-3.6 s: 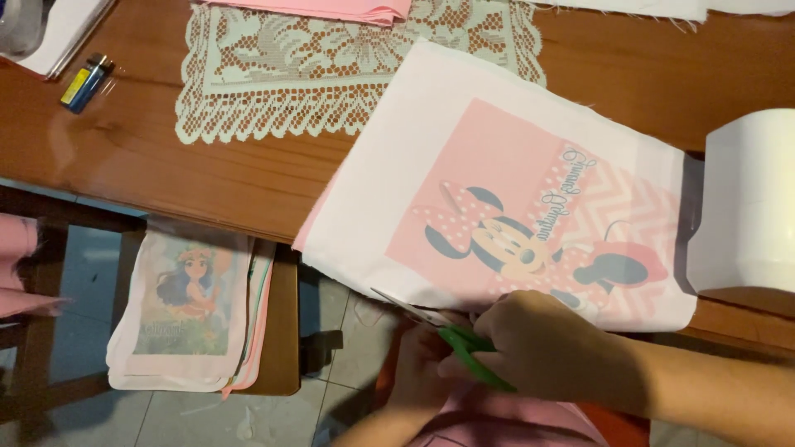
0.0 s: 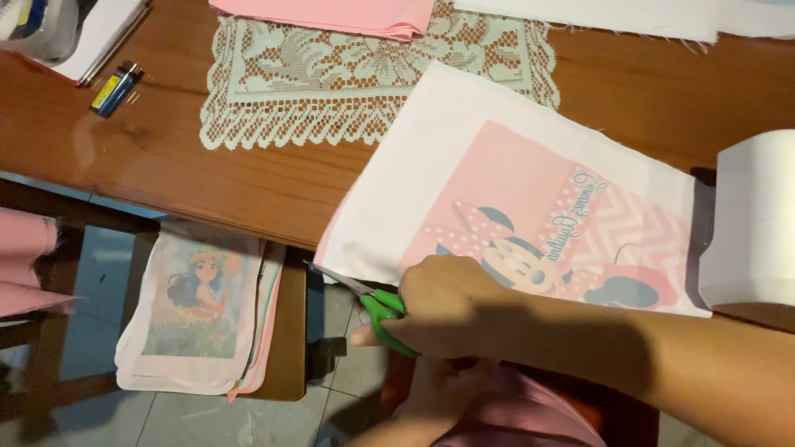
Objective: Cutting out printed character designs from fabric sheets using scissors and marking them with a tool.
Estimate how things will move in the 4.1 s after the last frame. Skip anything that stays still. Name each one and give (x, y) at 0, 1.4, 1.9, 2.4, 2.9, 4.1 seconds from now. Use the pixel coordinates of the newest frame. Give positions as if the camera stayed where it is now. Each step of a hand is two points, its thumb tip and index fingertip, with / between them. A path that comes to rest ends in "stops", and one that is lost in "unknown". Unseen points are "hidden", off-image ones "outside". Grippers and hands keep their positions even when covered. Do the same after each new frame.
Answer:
green-handled scissors: (370, 297) (445, 362) (414, 333) (358, 311) (355, 305) (516, 338)
Minnie Mouse printed fabric: hidden (516, 223) (508, 227) (501, 226) (499, 224) (528, 227)
right hand: (369, 329)/(430, 338) (483, 403)/(503, 371) (404, 368)/(481, 370) (348, 345)/(423, 352) (349, 340)/(422, 330) (513, 381)/(539, 340)

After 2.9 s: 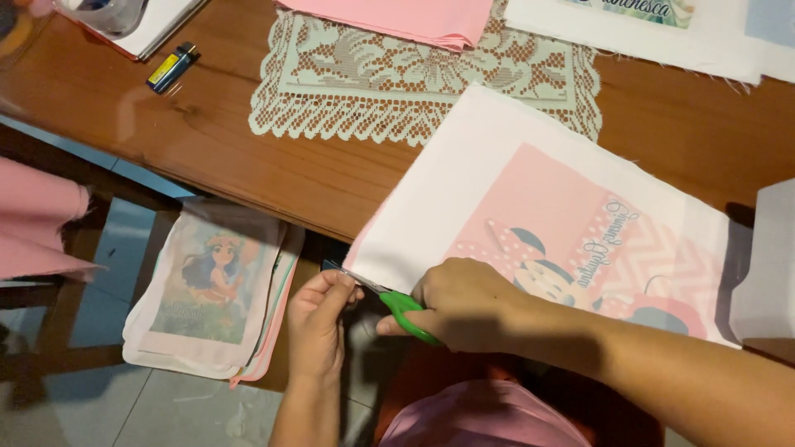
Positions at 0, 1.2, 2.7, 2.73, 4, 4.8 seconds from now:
green-handled scissors: (386, 297) (547, 344) (498, 33) (524, 32) (542, 408) (536, 411)
Minnie Mouse printed fabric: (534, 233) (556, 241) (500, 178) (500, 178) (477, 171) (483, 176)
left hand: (350, 278)/(350, 284) (563, 167)/(550, 124) (396, 246)/(389, 222) (387, 260)/(388, 247) (493, 361)/(490, 370) (492, 361)/(485, 375)
right hand: (378, 330)/(449, 329) (542, 387)/(570, 350) (498, 109)/(528, 71) (505, 112)/(548, 78) outside outside

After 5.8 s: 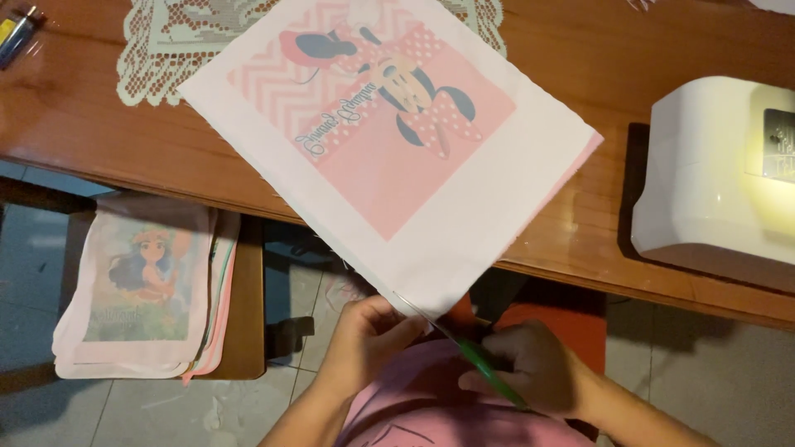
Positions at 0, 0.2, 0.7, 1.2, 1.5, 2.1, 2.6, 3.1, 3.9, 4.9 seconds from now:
green-handled scissors: (457, 344) (454, 342) (456, 349) (452, 343) (451, 341) (452, 339) (452, 342) (448, 340) stops
Minnie Mouse printed fabric: (391, 122) (394, 127) (395, 129) (398, 131) (399, 133) (402, 140) (407, 145) (410, 148) (415, 153) (415, 160)
left hand: (430, 323)/(426, 335) (436, 325)/(440, 332) (404, 314)/(407, 312) (411, 317)/(406, 328) (415, 319)/(410, 333) (416, 323)/(415, 324) (403, 313)/(404, 324) (415, 321)/(425, 329) (419, 329)/(403, 342) (396, 313)/(390, 332)
right hand: (458, 380)/(505, 382) (454, 382)/(501, 382) (458, 388)/(496, 381) (456, 385)/(498, 381) (454, 381)/(491, 379) (456, 380)/(495, 380) (453, 385)/(497, 379) (448, 383)/(483, 379) (441, 376)/(486, 369) (442, 377)/(484, 372)

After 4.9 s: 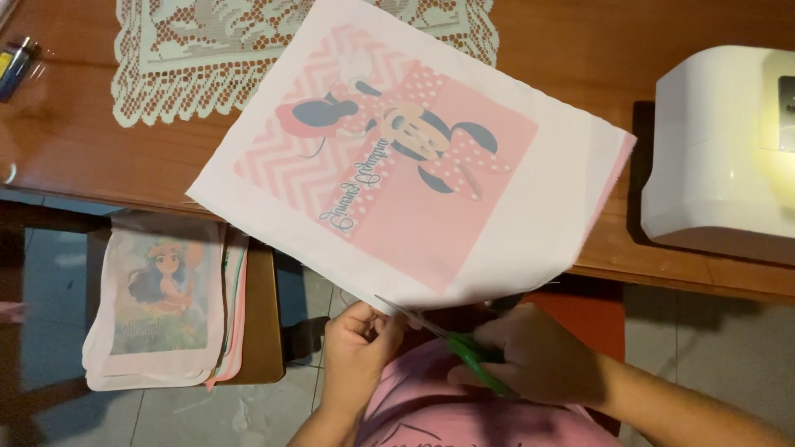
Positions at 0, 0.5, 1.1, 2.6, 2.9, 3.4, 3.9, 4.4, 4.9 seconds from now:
green-handled scissors: (450, 339) (441, 335) (436, 331) (419, 327) (412, 324) (421, 328) (413, 322) (404, 319) (453, 211)
Minnie Mouse printed fabric: (410, 159) (411, 167) (412, 170) (414, 178) (417, 181) stops
left hand: (402, 315)/(396, 334) (406, 325)/(397, 339) (410, 331)/(401, 342) (425, 331)/(415, 352) (433, 332)/(405, 357) (356, 301)/(367, 299) (368, 304)/(375, 311) (367, 307)/(375, 311) (367, 300)/(367, 281)
right hand: (451, 377)/(493, 370) (441, 376)/(492, 363) (438, 374)/(492, 358) (418, 363)/(468, 357) (415, 368)/(468, 358) (419, 369)/(470, 353) (413, 366)/(467, 350) (409, 361)/(454, 344) (462, 282)/(506, 263)

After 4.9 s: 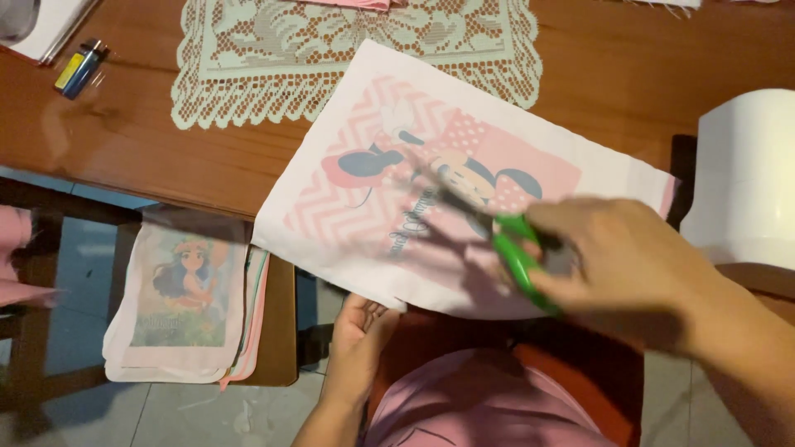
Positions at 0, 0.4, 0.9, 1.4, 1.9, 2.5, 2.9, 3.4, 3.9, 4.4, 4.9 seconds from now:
green-handled scissors: (494, 227) (475, 122) (514, 316) (469, 298) (454, 295) (458, 299) (451, 297) (443, 296) (436, 293) (429, 292) (422, 293)
Minnie Mouse printed fabric: (453, 199) (466, 181) (472, 166) (473, 161) (471, 161) (472, 161) (474, 164) stops
left hand: (398, 309)/(398, 290) (390, 272)/(400, 255) (412, 285)/(429, 288) (423, 288)/(433, 305) (429, 286)/(441, 305) (430, 286)/(442, 304) (433, 292)/(446, 298) (436, 292)/(448, 293) (439, 289)/(445, 305) (443, 292)/(448, 306) (449, 306)/(459, 303)
right hand: (500, 297)/(546, 281) (474, 160)/(515, 140) (508, 345)/(586, 354) (469, 329)/(536, 341) (454, 328)/(506, 332) (458, 331)/(504, 328) (454, 331)/(503, 333) (447, 326)/(497, 327) (441, 326)/(491, 321) (432, 325)/(487, 317) (445, 318)/(480, 312)

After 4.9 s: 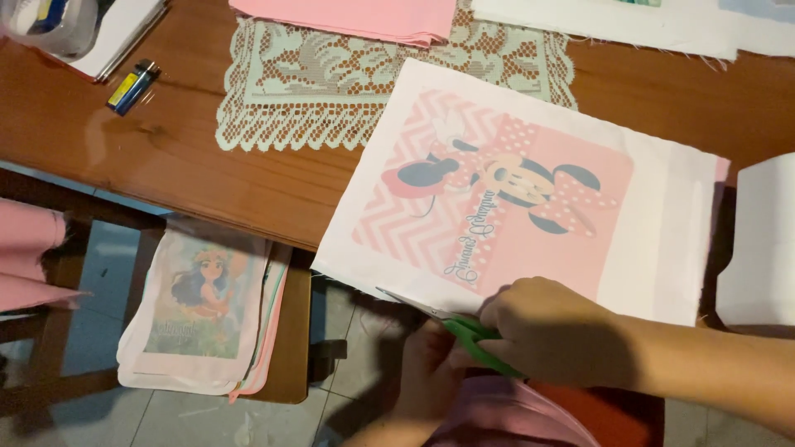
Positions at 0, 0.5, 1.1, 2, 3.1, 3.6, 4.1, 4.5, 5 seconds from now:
green-handled scissors: (450, 324) (441, 320) (430, 312) (413, 311) (391, 306) (380, 304) (368, 296) (370, 312) (424, 336)
left hand: (477, 341)/(487, 337) (470, 338)/(480, 336) (468, 347)/(475, 334) (470, 348)/(468, 362) (468, 352)/(466, 322) (474, 351)/(478, 338) (480, 346)/(483, 361) (470, 355)/(487, 349) (303, 287)/(322, 267)
right hand: (472, 352)/(507, 348) (467, 345)/(501, 342) (460, 338)/(485, 338) (450, 334)/(475, 333) (397, 341)/(453, 323) (378, 341)/(442, 320) (371, 328)/(434, 313) (375, 343)/(432, 320) (419, 381)/(501, 374)

